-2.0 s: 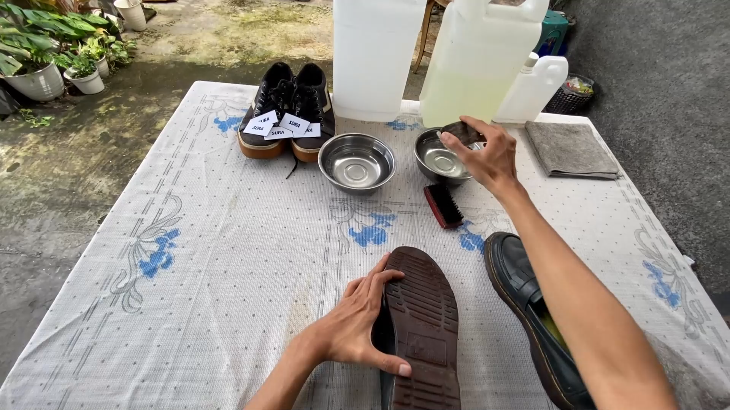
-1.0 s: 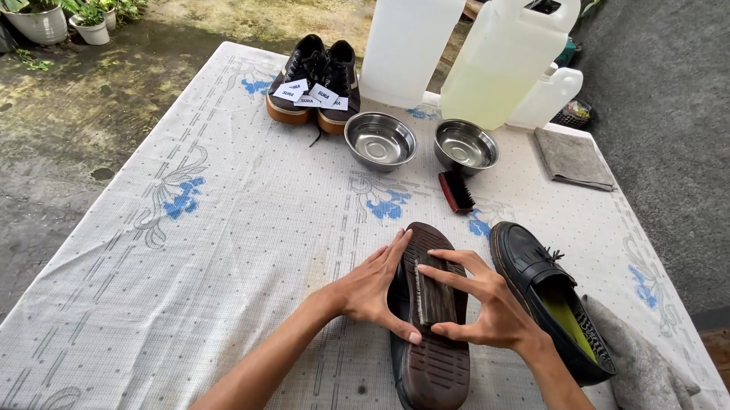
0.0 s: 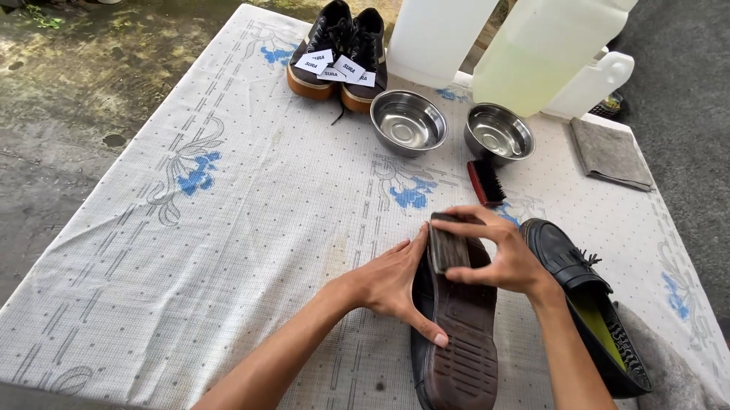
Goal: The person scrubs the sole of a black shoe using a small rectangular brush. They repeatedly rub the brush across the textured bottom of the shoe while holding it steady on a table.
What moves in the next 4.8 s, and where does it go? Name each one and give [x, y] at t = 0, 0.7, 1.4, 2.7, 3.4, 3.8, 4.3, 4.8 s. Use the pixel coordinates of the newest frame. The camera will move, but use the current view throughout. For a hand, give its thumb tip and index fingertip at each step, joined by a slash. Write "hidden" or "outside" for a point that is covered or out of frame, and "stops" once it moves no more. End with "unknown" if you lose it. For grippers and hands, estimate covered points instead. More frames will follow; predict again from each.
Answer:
small rectangular dark wooden brush: [449, 244] [459, 261] [464, 263] [466, 236] [482, 253] [471, 233] [479, 261] [488, 269]
left hand: [444, 341]/[432, 214] [445, 341]/[429, 218] [447, 344]/[431, 219] [447, 350]/[440, 224] [451, 366]/[447, 233] [445, 354]/[447, 235] [446, 365]/[445, 235] [448, 364]/[444, 233]
right hand: [447, 276]/[434, 224] [457, 293]/[444, 239] [460, 294]/[448, 241] [458, 257]/[457, 214] [471, 280]/[474, 232] [463, 249]/[462, 213] [473, 291]/[465, 238] [479, 303]/[480, 245]

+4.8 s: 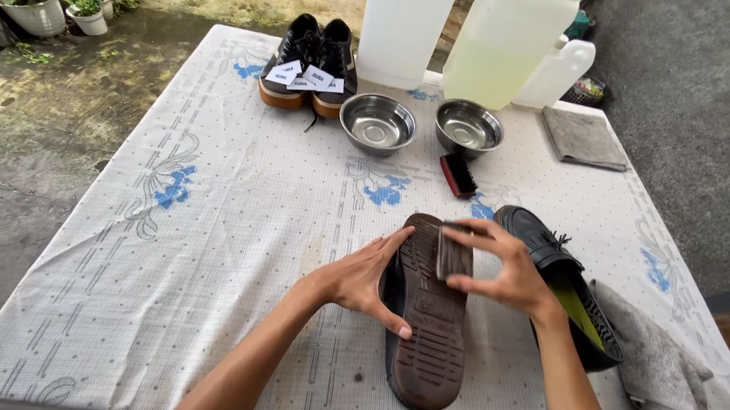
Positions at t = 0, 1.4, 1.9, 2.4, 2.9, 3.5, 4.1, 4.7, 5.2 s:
small rectangular dark wooden brush: [455, 255] [463, 249] [478, 252] [455, 257] [427, 275] [422, 246] [433, 299] [448, 298] [458, 291]
left hand: [408, 346]/[409, 225] [440, 287]/[425, 222] [450, 334]/[446, 265] [424, 349]/[421, 235] [404, 348]/[410, 221] [408, 359]/[402, 225] [408, 359]/[417, 233] stops
right hand: [449, 289]/[446, 233] [478, 267]/[461, 228] [506, 263]/[472, 231] [445, 284]/[447, 236] [420, 308]/[415, 248] [413, 280]/[412, 229] [427, 338]/[418, 277] [439, 336]/[434, 276] [450, 331]/[448, 273]

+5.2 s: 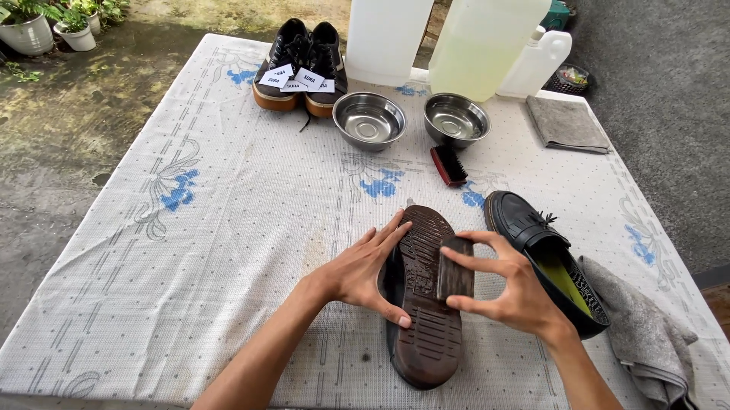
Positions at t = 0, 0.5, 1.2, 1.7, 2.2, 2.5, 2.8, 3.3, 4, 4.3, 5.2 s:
small rectangular dark wooden brush: [455, 271] [461, 286] [463, 302] [459, 302] [431, 319] [454, 320] [435, 313] [472, 323] [427, 343] [416, 347] [437, 374]
left hand: [413, 335]/[412, 220] [404, 328]/[412, 219] [407, 330]/[413, 221] [406, 328]/[414, 220] [396, 336]/[414, 222] [406, 330]/[414, 220] [404, 336]/[413, 221] [404, 335]/[412, 221] [397, 331]/[415, 225] [396, 329]/[414, 226] [406, 327]/[416, 225]
right hand: [449, 308]/[445, 255] [455, 319]/[449, 267] [459, 338]/[446, 282] [452, 336]/[440, 282] [437, 357]/[406, 300] [473, 357]/[429, 303] [452, 349]/[409, 297] [493, 363]/[446, 307] [417, 390]/[408, 319] [410, 399]/[396, 326] outside/[414, 351]

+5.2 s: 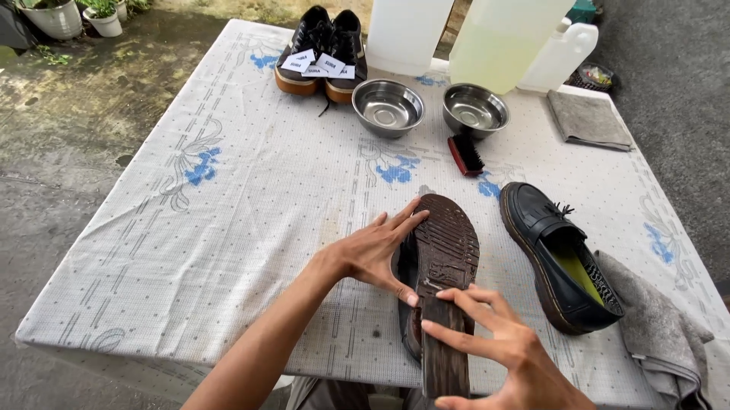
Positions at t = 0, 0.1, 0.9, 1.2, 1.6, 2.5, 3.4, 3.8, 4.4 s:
small rectangular dark wooden brush: [445, 348] [453, 306] [465, 329] [478, 312] [478, 321] [485, 314] [477, 306] [466, 342] [484, 308]
left hand: [415, 304]/[429, 208] [421, 301]/[429, 207] [419, 303]/[429, 207] [421, 305]/[434, 209] [424, 305]/[446, 224] stops
right hand: [435, 396]/[423, 325] [444, 349]/[441, 281] [456, 382]/[451, 305] [467, 356]/[466, 288] [471, 365]/[472, 280] [477, 363]/[491, 282] [461, 333]/[480, 273] [455, 393]/[459, 302] [477, 346]/[484, 274]

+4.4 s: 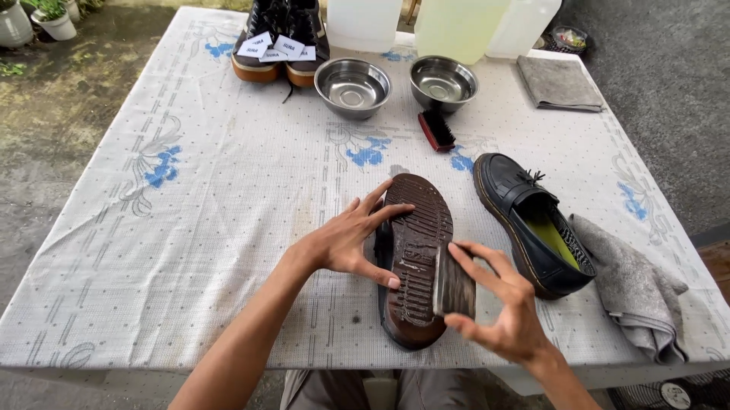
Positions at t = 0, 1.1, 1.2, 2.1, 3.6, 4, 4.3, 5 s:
small rectangular dark wooden brush: [455, 282] [451, 216] [457, 234] [442, 213] [405, 187] [404, 190] [404, 184] [409, 177]
right hand: [450, 321]/[454, 249] [448, 243]/[447, 195] [453, 265]/[445, 208] [436, 240]/[433, 191] [395, 201]/[401, 165] [396, 206]/[397, 169] [396, 198]/[401, 164] [398, 184]/[411, 160]

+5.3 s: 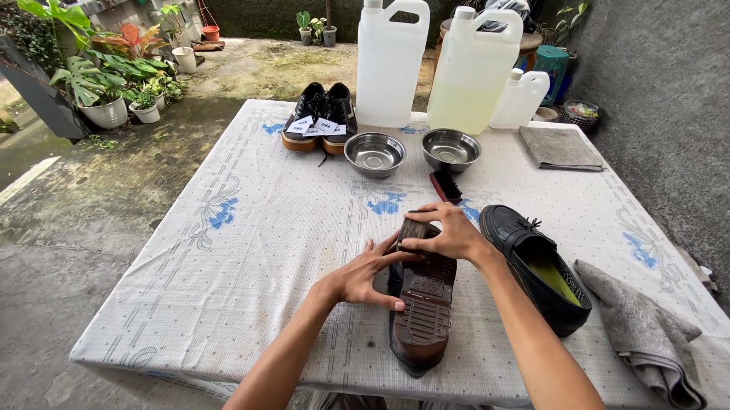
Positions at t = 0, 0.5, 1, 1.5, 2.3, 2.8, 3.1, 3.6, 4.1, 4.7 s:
small rectangular dark wooden brush: [414, 231] [415, 222] [417, 222] [411, 234] [434, 252] [422, 229] [420, 252] [419, 225] [414, 229] [422, 251]
left hand: [404, 310]/[423, 255] [403, 314]/[425, 257] [400, 307]/[425, 256] [401, 307]/[422, 254] [403, 308]/[399, 238] [399, 308]/[397, 228] [398, 308]/[396, 228] [401, 308]/[397, 229] [401, 308]/[396, 230] [401, 307]/[402, 226]
right hand: [403, 245]/[406, 217] [404, 235]/[412, 211] [409, 232]/[415, 208] [406, 252]/[401, 222] [431, 274]/[423, 235] [414, 245]/[417, 214] [419, 279]/[405, 238] [411, 239]/[415, 210] [408, 244]/[408, 214] [421, 273]/[409, 233]

